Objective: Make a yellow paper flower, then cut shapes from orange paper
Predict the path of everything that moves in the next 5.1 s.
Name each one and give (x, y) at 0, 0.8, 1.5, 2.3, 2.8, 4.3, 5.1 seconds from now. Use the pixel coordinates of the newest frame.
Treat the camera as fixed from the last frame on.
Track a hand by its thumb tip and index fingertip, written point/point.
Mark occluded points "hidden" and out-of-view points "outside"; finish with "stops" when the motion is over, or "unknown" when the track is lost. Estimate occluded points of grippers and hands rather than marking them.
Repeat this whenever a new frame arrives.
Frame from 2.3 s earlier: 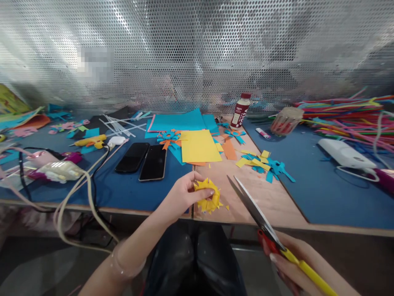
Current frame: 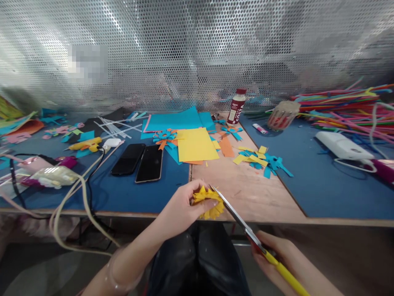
scissors with yellow and red handles: (255, 239) (254, 239) (256, 240) (269, 229) (266, 234) (255, 239) (254, 240)
left hand: (218, 202)/(210, 200) (220, 207)/(214, 202) (221, 208)/(216, 203) (217, 199)/(209, 195) (214, 198)/(207, 195) (216, 203)/(211, 208) (218, 207)/(211, 213)
right hand: (250, 254)/(255, 262) (252, 255)/(257, 262) (251, 254)/(261, 265) (257, 241)/(255, 243) (260, 250)/(254, 242) (249, 252)/(251, 259) (250, 251)/(255, 260)

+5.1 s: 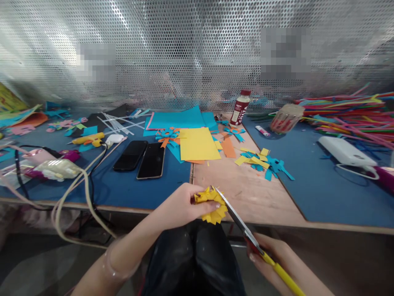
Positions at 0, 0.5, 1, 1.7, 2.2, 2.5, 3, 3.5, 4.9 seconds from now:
yellow paper flower: (211, 205) (211, 206) (210, 205) (214, 202) (215, 198) (213, 194) (211, 192) (209, 195) (211, 208)
scissors with yellow and red handles: (253, 240) (252, 240) (251, 240) (251, 239) (251, 237) (253, 236) (256, 237) (264, 238) (263, 244)
left hand: (219, 207)/(212, 212) (220, 208)/(211, 213) (220, 208)/(215, 212) (221, 202)/(219, 202) (222, 195)/(214, 195) (220, 192)/(214, 193) (211, 191)/(207, 188) (210, 196)/(211, 193) (214, 204)/(212, 200)
right hand: (249, 251)/(254, 261) (246, 252)/(253, 262) (244, 253)/(255, 263) (242, 246)/(252, 262) (240, 243)/(254, 260) (241, 240)/(251, 259) (249, 263)/(243, 228) (261, 252)/(265, 237) (261, 260)/(268, 267)

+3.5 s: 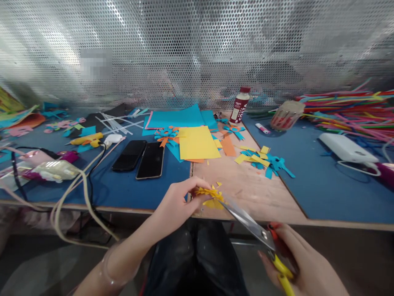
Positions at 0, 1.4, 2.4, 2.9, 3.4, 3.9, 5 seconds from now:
yellow paper flower: (209, 195) (211, 207) (211, 209) (212, 212) (212, 210) (212, 210) (215, 203)
scissors with yellow and red handles: (265, 237) (264, 243) (260, 245) (260, 244) (258, 243) (257, 242) (255, 241)
left hand: (209, 196)/(211, 193) (214, 204)/(212, 199) (216, 206)/(215, 202) (216, 208)/(209, 198) (215, 205)/(210, 197) (216, 207)/(209, 197) (221, 202)/(214, 186)
right hand: (262, 251)/(266, 236) (262, 260)/(269, 266) (259, 257)/(269, 270) (258, 260)/(263, 271) (258, 256)/(263, 270) (252, 254)/(261, 268) (249, 252)/(256, 267)

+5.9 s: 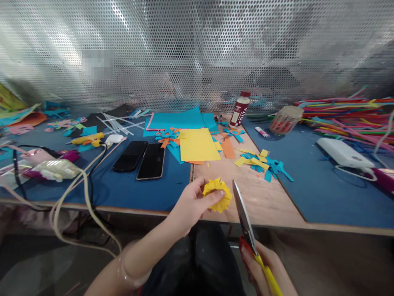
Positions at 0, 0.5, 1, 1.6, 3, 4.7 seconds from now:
yellow paper flower: (217, 195) (211, 193) (212, 196) (213, 198) (215, 200) (215, 214)
scissors with yellow and red handles: (251, 242) (253, 245) (244, 243) (243, 241) (243, 243) hidden
left hand: (225, 192)/(218, 190) (220, 195)/(216, 192) (221, 198)/(217, 195) (223, 197)/(217, 198) (226, 199)/(222, 199) (221, 216)/(222, 216)
right hand: (239, 244)/(243, 264) (248, 270)/(239, 244) (237, 263)/(236, 259) (237, 260)/(232, 250) (235, 246)/(239, 264) unknown

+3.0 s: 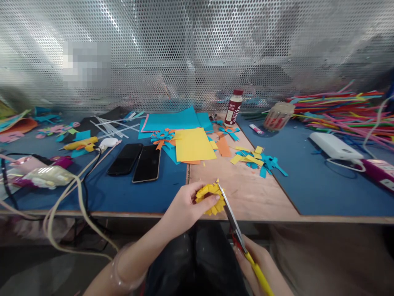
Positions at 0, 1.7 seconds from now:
yellow paper flower: (210, 199) (211, 213)
left hand: (220, 197)/(218, 197) (217, 214)/(218, 214)

